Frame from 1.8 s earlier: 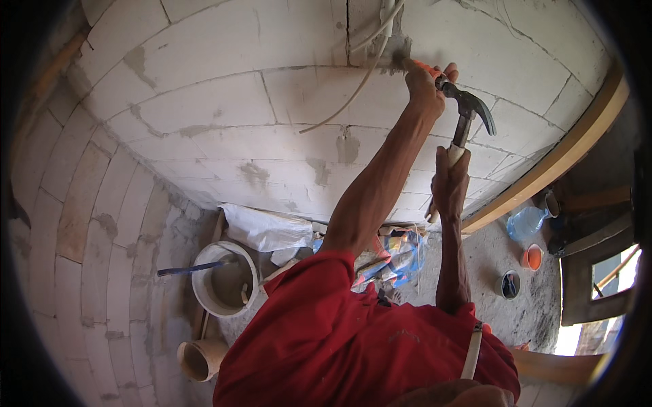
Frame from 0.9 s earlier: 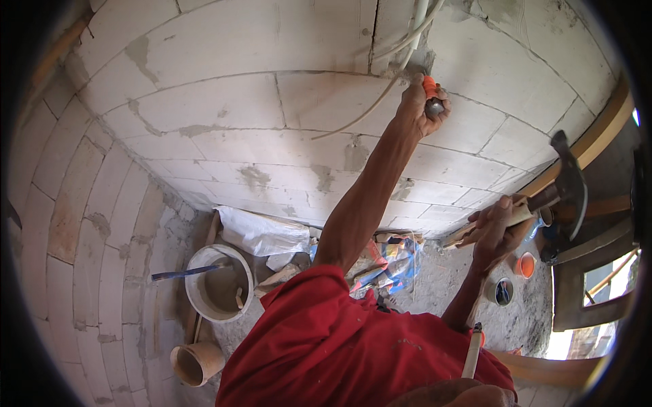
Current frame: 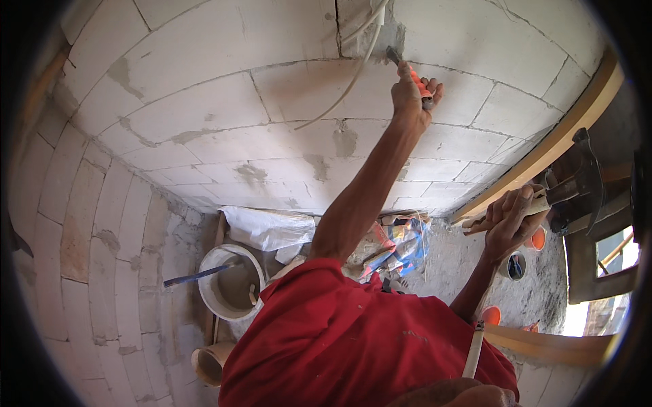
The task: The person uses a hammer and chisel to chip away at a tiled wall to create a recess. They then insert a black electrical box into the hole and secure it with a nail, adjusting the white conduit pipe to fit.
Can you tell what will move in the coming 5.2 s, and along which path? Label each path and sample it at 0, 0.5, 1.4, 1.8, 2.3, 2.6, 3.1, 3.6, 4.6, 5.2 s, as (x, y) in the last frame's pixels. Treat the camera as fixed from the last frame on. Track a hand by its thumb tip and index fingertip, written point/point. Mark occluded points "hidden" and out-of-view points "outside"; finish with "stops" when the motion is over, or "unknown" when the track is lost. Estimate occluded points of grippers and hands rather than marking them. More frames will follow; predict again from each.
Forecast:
claw hammer: (558, 193) (564, 208) (495, 160) (550, 169) (502, 135) (507, 136) (514, 131) (522, 115) (549, 82) (579, 157)
orange-handled chisel: (412, 76) (403, 71) (407, 72) (408, 61) (396, 66) (394, 83) (406, 49) (401, 33) (420, 95) (390, 83)
left hand: (399, 61)/(415, 75) (394, 49)/(403, 60) (389, 53)/(411, 67) (386, 49)/(411, 58) (377, 58)/(403, 63) (385, 62)/(400, 75) (383, 36)/(405, 44) (382, 23)/(403, 24) (400, 75)/(421, 86) (375, 63)/(397, 75)
right hand: (529, 190)/(526, 190) (534, 194)/(527, 193) (477, 176)/(479, 183) (526, 170)/(518, 169) (487, 143)/(482, 151) (493, 146)/(489, 156) (500, 148)/(496, 158) (508, 137)/(502, 143) (526, 97)/(520, 105) (558, 166)/(548, 166)

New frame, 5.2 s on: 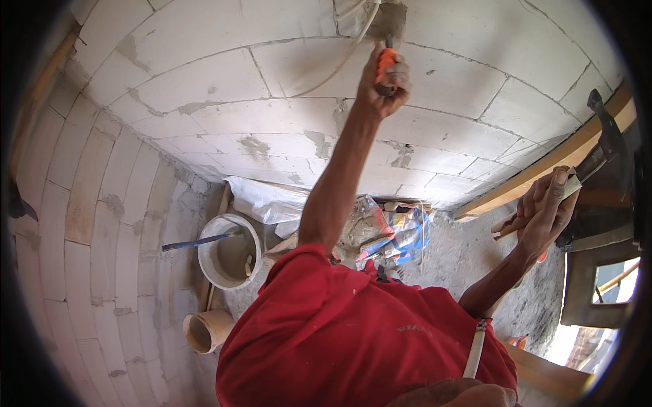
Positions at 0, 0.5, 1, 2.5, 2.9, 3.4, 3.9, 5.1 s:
claw hammer: (588, 168) (602, 197) (574, 165) (511, 113) (481, 119) (495, 194) (511, 197) (421, 283)
orange-handled chisel: (386, 63) (385, 59) (400, 126) (410, 29) (400, 53) (371, 63) (372, 54) (363, 285)
left hand: (373, 42)/(393, 55) (379, 37)/(394, 54) (404, 93)/(405, 122) (390, 32)/(411, 21) (376, 38)/(399, 48) (360, 39)/(379, 61) (361, 34)/(379, 47) (366, 290)/(358, 289)
right hand: (563, 174)/(552, 172) (580, 202)/(567, 195) (544, 177)/(531, 166) (463, 119)/(468, 122) (447, 134)/(459, 141) (470, 209)/(465, 216) (496, 212)/(485, 216) (415, 291)/(420, 291)

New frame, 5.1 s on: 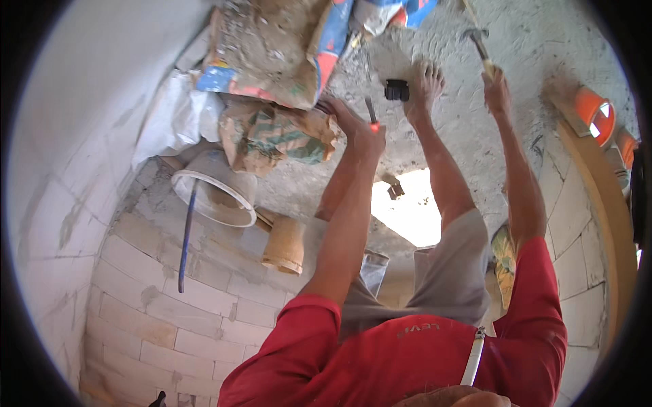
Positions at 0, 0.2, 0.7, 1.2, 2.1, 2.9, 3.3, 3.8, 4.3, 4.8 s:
claw hammer: (484, 56) (479, 53) (469, 60) hidden hidden hidden hidden hidden hidden hidden
left hand: (384, 130)/(371, 129) (377, 113)/(360, 110) (406, 84)/(390, 83) unknown
right hand: (481, 79)/(490, 74) (480, 72)/(489, 67) (452, 84)/(462, 75) unknown

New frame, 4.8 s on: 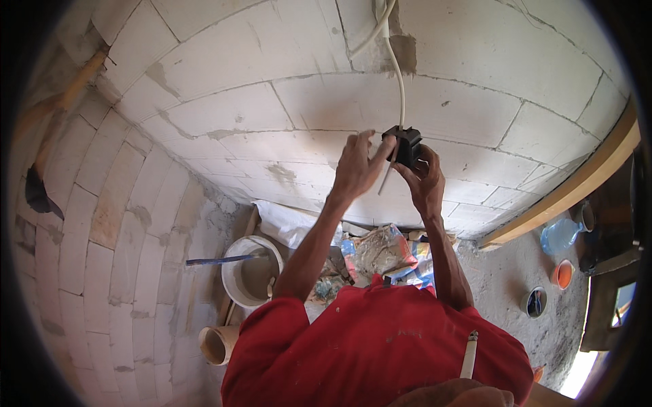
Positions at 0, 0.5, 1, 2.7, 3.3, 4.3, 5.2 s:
black electrical box: (402, 146) (390, 57) (388, 53) (387, 54) (392, 60) (387, 55) (387, 54)
white electrical cable: (402, 110) (381, 119) (368, 108) stops
left hand: (388, 140)/(371, 134) (376, 142)/(378, 156) (370, 60)/(364, 59) (375, 47)/(367, 58) (371, 39)/(368, 53) (374, 45)/(365, 58) (377, 46)/(367, 59)
right hand: (396, 167)/(417, 146) (390, 79)/(411, 62) (403, 68)/(411, 60) (406, 50)/(406, 65) (407, 46)/(410, 69) (395, 118)/(399, 108) (375, 134)/(362, 122)

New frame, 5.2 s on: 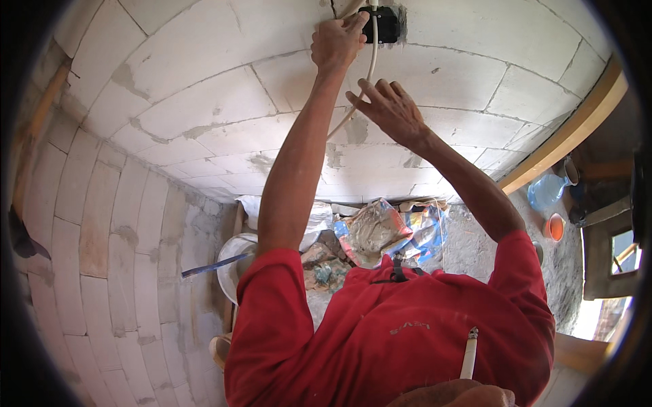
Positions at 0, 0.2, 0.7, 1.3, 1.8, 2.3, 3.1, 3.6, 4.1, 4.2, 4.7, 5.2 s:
white electrical cable: (369, 77) (371, 72) (387, 24) (404, 20) (397, 42) (376, 24) (381, 24) (389, 22) (380, 28) (383, 27) stops
left hand: (370, 17)/(357, 31) (373, 18)/(358, 33) (364, 15)/(361, 31) (373, 26)/(368, 23) (379, 26)/(371, 23) (367, 13)/(371, 23) (379, 34)/(376, 23) (383, 38)/(382, 24) (381, 42)/(365, 21) (382, 41)/(366, 19) (383, 42)/(369, 17) (394, 44)/(367, 17)
right hand: (372, 105)/(358, 94) (350, 104)/(358, 100) (412, 28)/(403, 24) (454, 49)/(453, 46) (370, 70)/(370, 61) (380, 35)/(382, 42) (386, 29)/(388, 40) (389, 35)/(393, 38) (395, 34)/(406, 24) (397, 37)/(401, 22) (391, 38)/(396, 24) (396, 32)/(405, 27)

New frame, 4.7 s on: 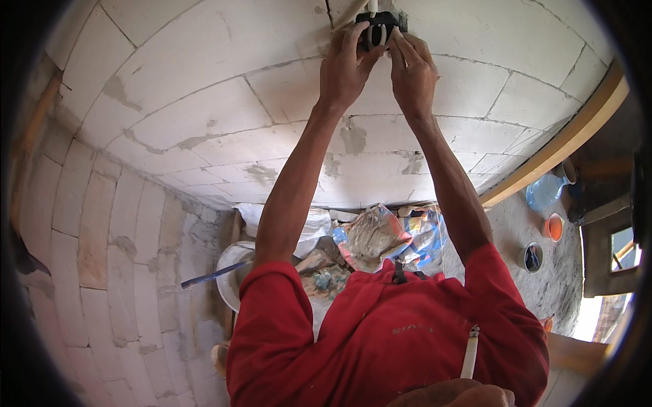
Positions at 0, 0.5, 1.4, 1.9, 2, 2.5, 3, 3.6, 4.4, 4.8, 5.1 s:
left hand: (381, 52)/(366, 25) (392, 53)/(365, 25) (385, 54)/(371, 24) (391, 53)/(368, 22) (386, 57)/(368, 23) (372, 54)/(378, 20) (375, 53)/(378, 18) (368, 42)/(376, 23) (370, 39)/(370, 28) (369, 37)/(369, 30) (369, 33)/(370, 29)
right hand: (390, 47)/(395, 32) (394, 40)/(404, 35) (397, 46)/(406, 49) (398, 37)/(408, 38) (397, 37)/(407, 36) (400, 40)/(399, 43) (390, 51)/(395, 47) (373, 45)/(377, 43) (382, 42)/(381, 29) (382, 36)/(382, 30) (388, 26)/(391, 23)

